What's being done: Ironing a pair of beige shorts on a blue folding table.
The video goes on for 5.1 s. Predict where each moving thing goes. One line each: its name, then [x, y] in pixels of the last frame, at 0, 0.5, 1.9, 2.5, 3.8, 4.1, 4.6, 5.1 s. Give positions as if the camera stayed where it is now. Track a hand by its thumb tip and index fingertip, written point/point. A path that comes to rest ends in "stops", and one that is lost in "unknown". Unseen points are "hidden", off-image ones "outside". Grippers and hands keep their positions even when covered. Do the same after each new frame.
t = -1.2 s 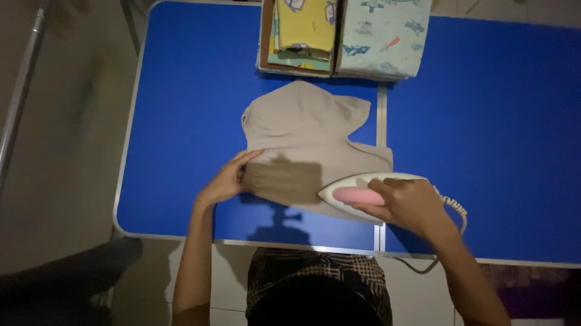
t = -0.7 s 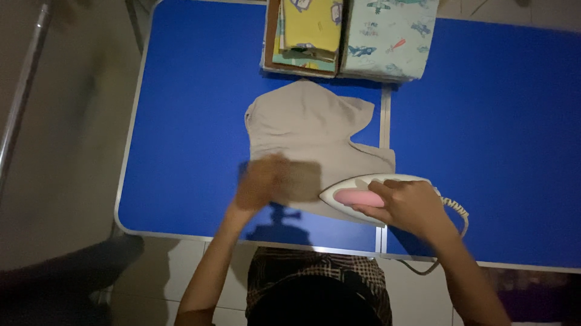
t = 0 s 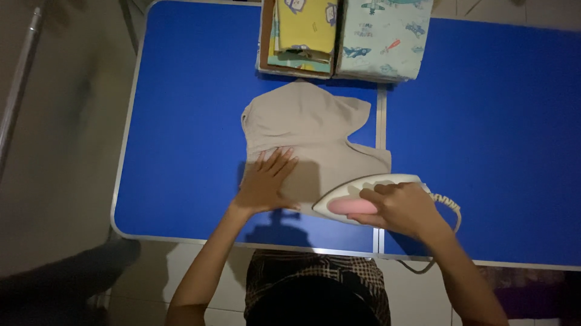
white iron with pink handle: [369, 202] [383, 182] [315, 195] [305, 187] [300, 196] [313, 212] [336, 182] [337, 175]
beige shorts: [310, 147] [310, 147] [308, 151] [307, 150] [305, 151] [305, 150] [299, 153] [294, 152]
left hand: [299, 209]/[295, 158] [295, 208]/[286, 158] [251, 173]/[244, 172] [246, 173]/[242, 171] [238, 165]/[237, 166] [241, 165]/[236, 166] [282, 206]/[282, 196] [287, 214]/[283, 203]
right hand: [354, 218]/[363, 194] [375, 177]/[393, 169] [295, 207]/[308, 190] [283, 199]/[299, 177] [279, 212]/[288, 189] [292, 237]/[303, 212] [313, 191]/[329, 170] [316, 176]/[331, 160]

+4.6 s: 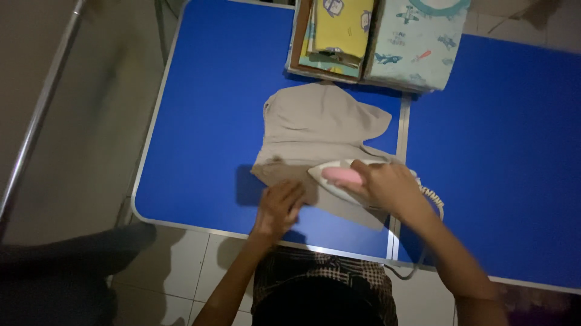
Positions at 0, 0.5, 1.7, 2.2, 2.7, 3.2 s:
white iron with pink handle: [360, 181] [360, 174] [334, 164] [327, 161] [317, 165] [342, 162]
left hand: [300, 202]/[301, 192] [305, 210]/[303, 199] [301, 206]/[303, 197] [295, 202]/[292, 186] [291, 204]/[293, 190] [288, 176]/[282, 157]
right hand: [338, 188]/[353, 169] [340, 173]/[355, 160] [309, 161]/[333, 151] [303, 154]/[326, 147] [293, 166]/[310, 153] [318, 157]/[338, 149]

